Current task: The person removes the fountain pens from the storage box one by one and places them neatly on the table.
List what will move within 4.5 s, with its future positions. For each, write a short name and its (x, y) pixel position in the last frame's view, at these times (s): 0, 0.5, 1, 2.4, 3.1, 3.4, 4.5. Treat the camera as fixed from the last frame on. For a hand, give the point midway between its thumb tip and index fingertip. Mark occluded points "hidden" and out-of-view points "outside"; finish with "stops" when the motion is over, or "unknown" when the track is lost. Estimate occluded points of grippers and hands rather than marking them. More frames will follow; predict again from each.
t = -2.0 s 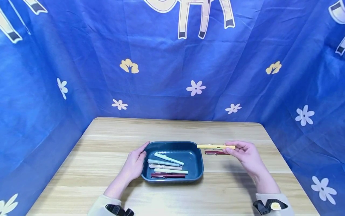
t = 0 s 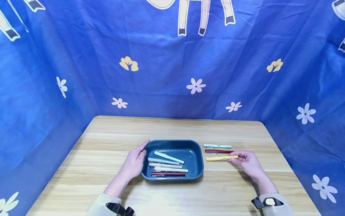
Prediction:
right hand: (222, 158) (221, 158) (221, 159) (211, 146) (196, 145) (189, 145) (169, 152)

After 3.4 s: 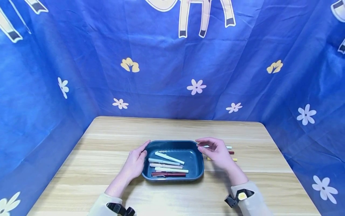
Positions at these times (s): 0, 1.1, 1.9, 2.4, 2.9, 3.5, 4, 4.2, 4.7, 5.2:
mint green fountain pen: (170, 158) (170, 158) (170, 158) (169, 159) (168, 159) (169, 156) (170, 153) (172, 151) (177, 149) (186, 147)
right hand: (189, 145) (169, 153) (166, 161) (167, 162) (166, 159) (165, 155) (165, 151) (167, 150) (174, 147) (184, 146)

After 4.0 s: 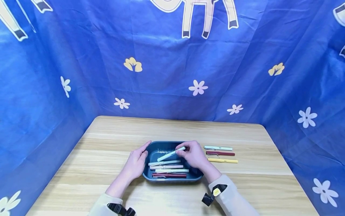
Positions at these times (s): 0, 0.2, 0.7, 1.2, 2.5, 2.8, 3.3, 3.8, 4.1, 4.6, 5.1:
mint green fountain pen: (171, 154) (173, 152) (178, 149) (187, 148) (219, 155) (222, 157) (227, 160) (228, 162) (227, 164) stops
right hand: (166, 151) (168, 150) (175, 147) (185, 146) (218, 154) (222, 157) (226, 160) (228, 163) (225, 164) (224, 166) (224, 167)

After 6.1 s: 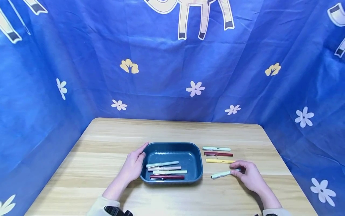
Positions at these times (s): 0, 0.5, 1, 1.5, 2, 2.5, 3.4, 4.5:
mint green fountain pen: (225, 173) (224, 169) (222, 168) stops
right hand: (222, 171) (222, 171) (221, 170) (223, 165) (211, 157) (192, 151) (168, 154) (164, 161)

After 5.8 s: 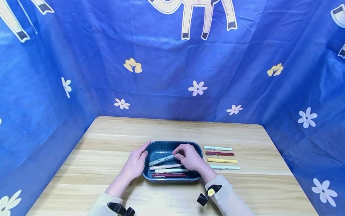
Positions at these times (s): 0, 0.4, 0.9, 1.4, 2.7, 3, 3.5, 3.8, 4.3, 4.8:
gray-blue fountain pen: (164, 159) (166, 157) (175, 151) (189, 149) (225, 163) (227, 167) (228, 170) stops
right hand: (165, 156) (166, 154) (177, 149) (194, 148) (228, 166) (229, 170) (229, 173) stops

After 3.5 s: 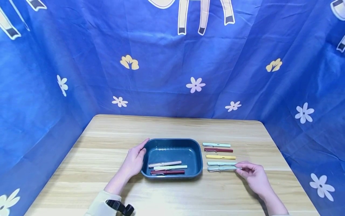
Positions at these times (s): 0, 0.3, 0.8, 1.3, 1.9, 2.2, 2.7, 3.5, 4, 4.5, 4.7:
right hand: (227, 170) (227, 170) (227, 171) (227, 172) (227, 173) (227, 167) (215, 156) (188, 150) (174, 151) (166, 157) (166, 160)

